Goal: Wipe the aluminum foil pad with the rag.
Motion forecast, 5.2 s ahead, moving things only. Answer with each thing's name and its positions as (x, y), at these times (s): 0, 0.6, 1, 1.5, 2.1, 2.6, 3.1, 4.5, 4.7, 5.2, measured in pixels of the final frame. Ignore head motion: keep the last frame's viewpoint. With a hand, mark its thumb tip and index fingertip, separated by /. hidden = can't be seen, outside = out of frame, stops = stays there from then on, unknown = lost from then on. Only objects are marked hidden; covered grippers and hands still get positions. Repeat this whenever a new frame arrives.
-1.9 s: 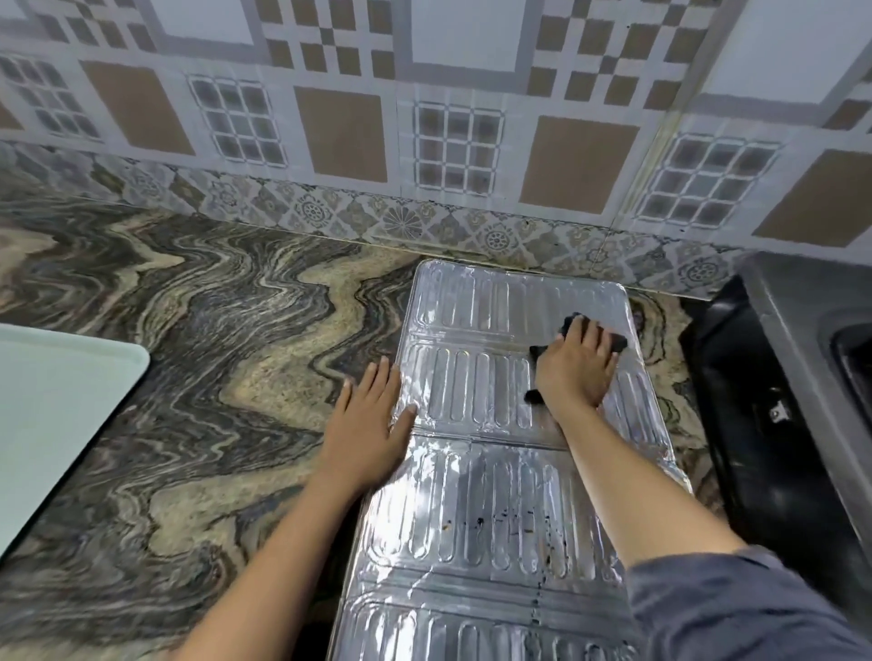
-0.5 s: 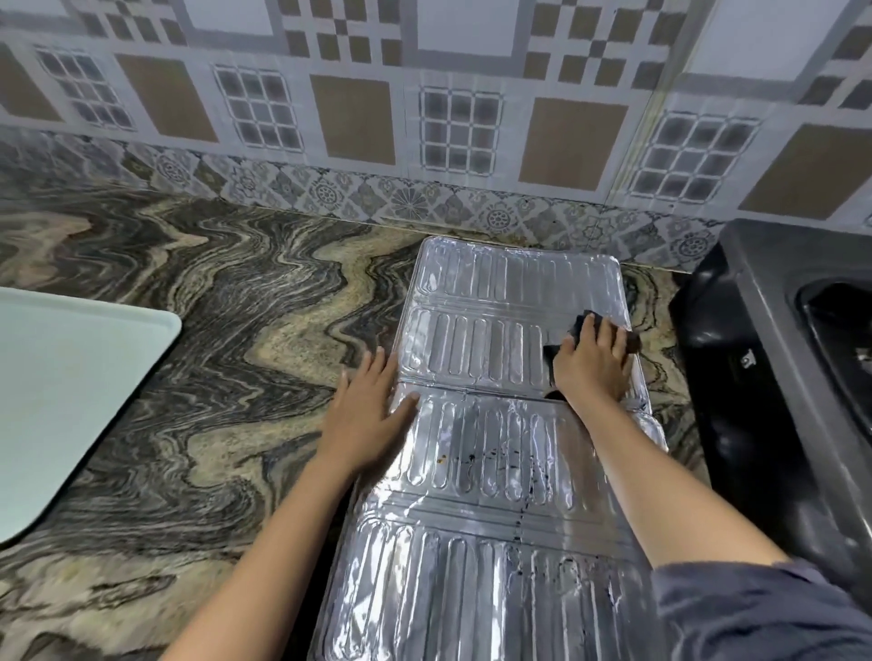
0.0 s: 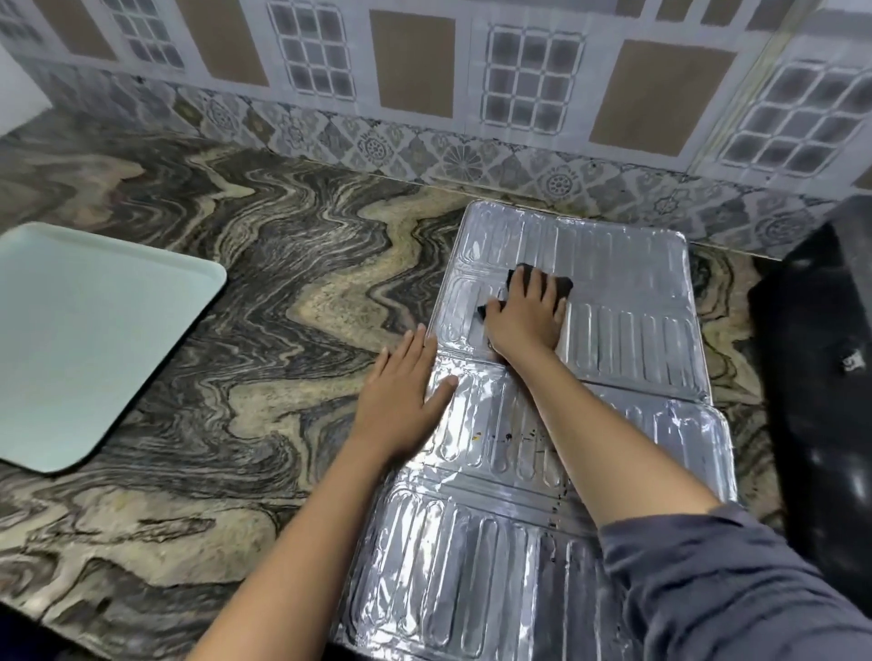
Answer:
dark gray rag: (529, 294) (489, 318) (588, 331) (649, 326) (649, 321) (646, 462) (642, 463) (447, 434) (517, 449) (662, 542)
left hand: (455, 373)/(433, 325) (454, 371)/(431, 324) (455, 375)/(432, 326) (455, 376)/(432, 327) (462, 372)/(433, 326) (431, 437)/(409, 377) (412, 510)/(384, 438) (403, 501)/(383, 439) (405, 506)/(386, 442) (407, 502)/(397, 442)
right hand: (495, 294)/(521, 264) (465, 337)/(453, 293) (566, 343)/(574, 301) (649, 333)/(662, 303) (655, 303)/(669, 273) (636, 453)/(653, 415) (634, 448)/(660, 415) (434, 442)/(426, 394) (504, 460)/(501, 408) (646, 539)/(664, 487)

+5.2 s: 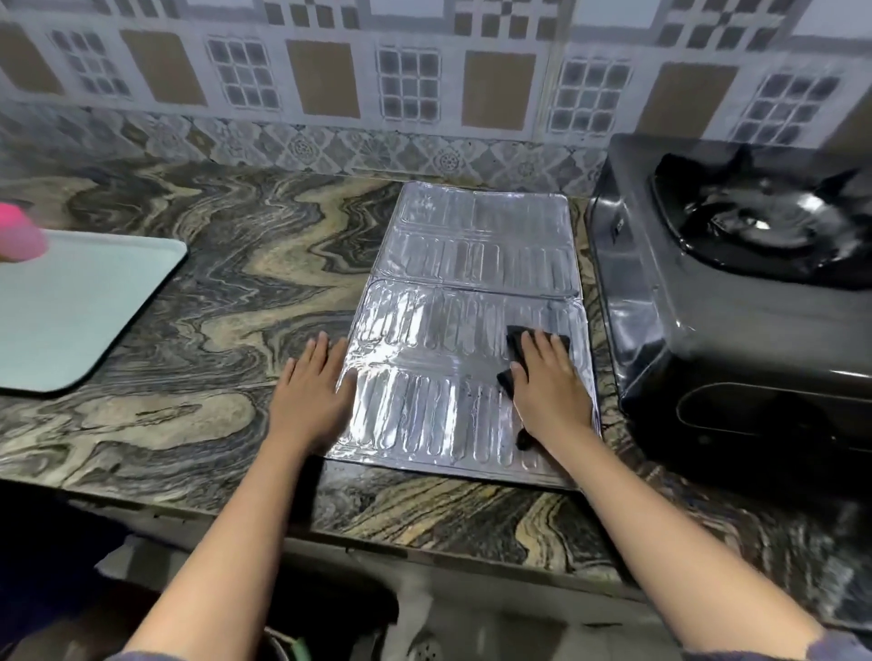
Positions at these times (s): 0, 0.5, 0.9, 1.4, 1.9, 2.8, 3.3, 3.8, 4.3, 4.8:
dark gray rag: (531, 363) (521, 364) (458, 358) (393, 382) (539, 412) (530, 436) (489, 424) (347, 453) (496, 449) (548, 443)
left hand: (352, 368)/(341, 334) (337, 407)/(328, 364) (326, 424)/(318, 381) (321, 425)/(317, 381) (323, 425)/(321, 382) (323, 444)/(323, 403) (318, 461)/(321, 415) stops
right hand: (519, 359)/(529, 329) (507, 357)/(525, 332) (441, 356)/(465, 327) (386, 386)/(378, 350) (521, 414)/(540, 381) (504, 438)/(527, 400) (461, 433)/(487, 397) (343, 479)/(341, 435) (494, 466)/(492, 422) (538, 451)/(559, 416)

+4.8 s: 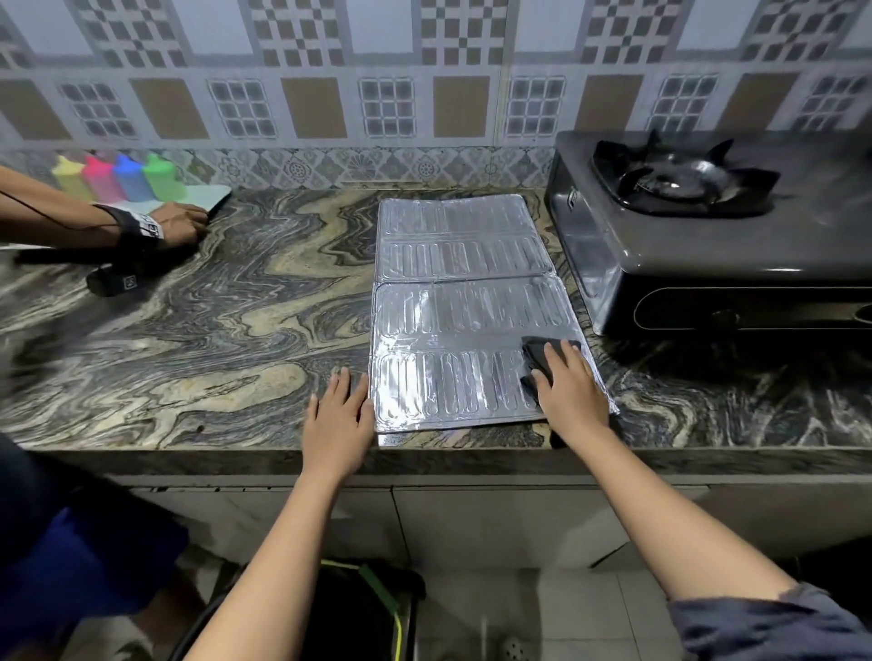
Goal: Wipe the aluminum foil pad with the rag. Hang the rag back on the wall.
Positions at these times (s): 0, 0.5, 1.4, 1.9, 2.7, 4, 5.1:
dark gray rag: (545, 363) (536, 355) (477, 322) (490, 320) (493, 343) (530, 54) outside
left hand: (367, 397)/(363, 369) (367, 397)/(363, 369) (455, 318)/(455, 287) (470, 300)/(474, 284) (477, 331)/(472, 296) (492, 37)/(500, 9) outside
right hand: (539, 368)/(550, 343) (541, 362)/(536, 340) (481, 272)/(468, 258) (523, 276)/(519, 257) (534, 297)/(508, 297) (575, 5)/outside outside

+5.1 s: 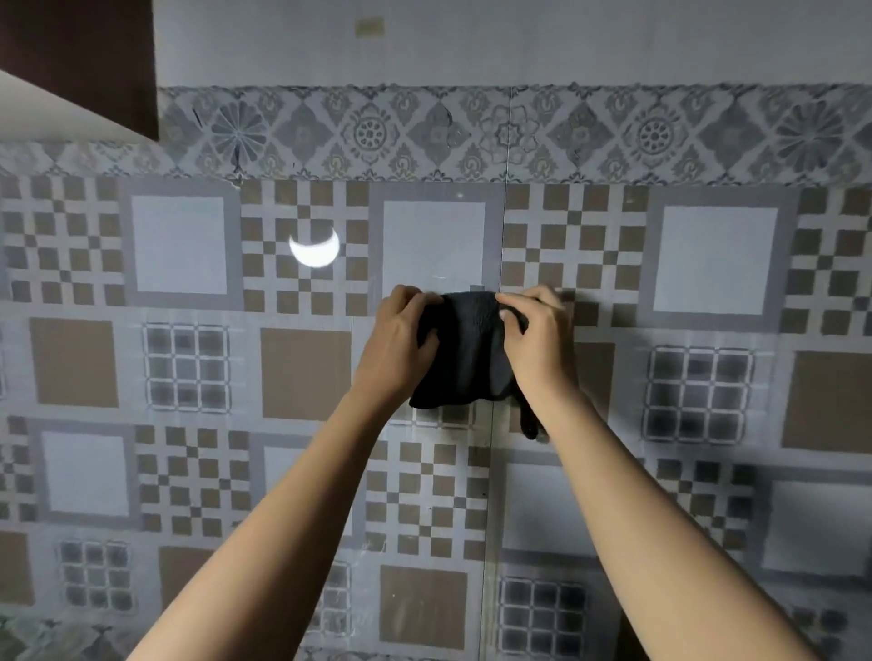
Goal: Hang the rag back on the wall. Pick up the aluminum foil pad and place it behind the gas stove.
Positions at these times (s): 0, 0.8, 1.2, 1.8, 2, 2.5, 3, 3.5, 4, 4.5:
dark gray rag: (467, 349) (474, 366) (474, 367) (481, 363) stops
left hand: (433, 322)/(439, 294) (438, 362)/(440, 340) (431, 356)/(432, 337) outside outside outside outside outside unknown
right hand: (509, 309)/(501, 290) (514, 358)/(508, 333) (522, 355)/(514, 334) (354, 652)/(342, 604) outside outside outside outside outside outside

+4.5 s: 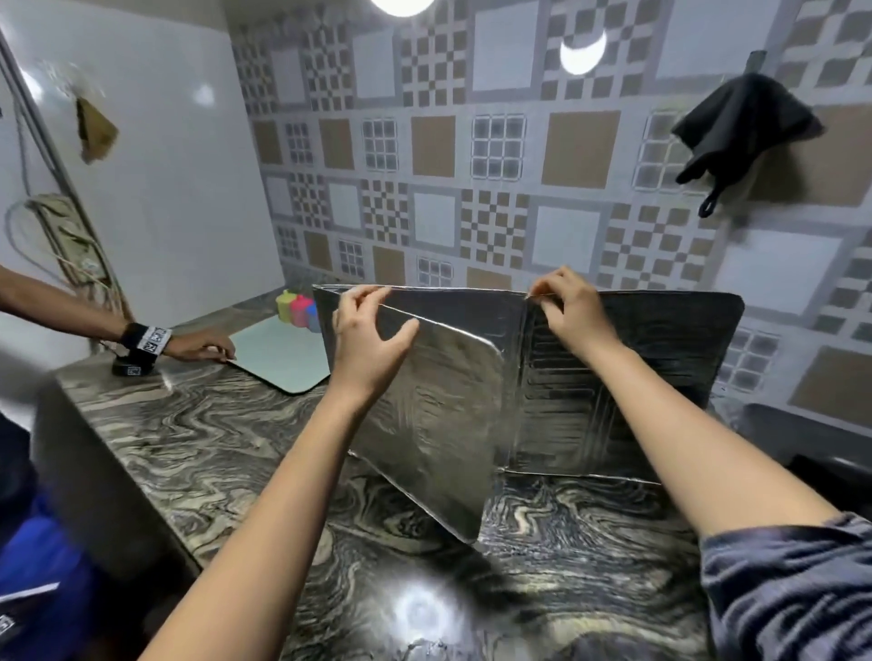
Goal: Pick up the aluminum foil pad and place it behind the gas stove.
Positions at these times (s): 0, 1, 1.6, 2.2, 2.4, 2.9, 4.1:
folding aluminum foil pad: (507, 388) (521, 328) (581, 326) (666, 340) (730, 349) outside outside
left hand: (419, 317)/(399, 292) (430, 280)/(413, 266) (487, 273)/(478, 260) (570, 288)/(579, 263) (624, 292)/(627, 270) (744, 306)/(733, 282) (756, 287)/(754, 272)
right hand: (543, 299)/(533, 298) (603, 264)/(588, 263) (643, 271)/(641, 260) (741, 280)/(719, 276) (815, 293)/(790, 286) outside outside

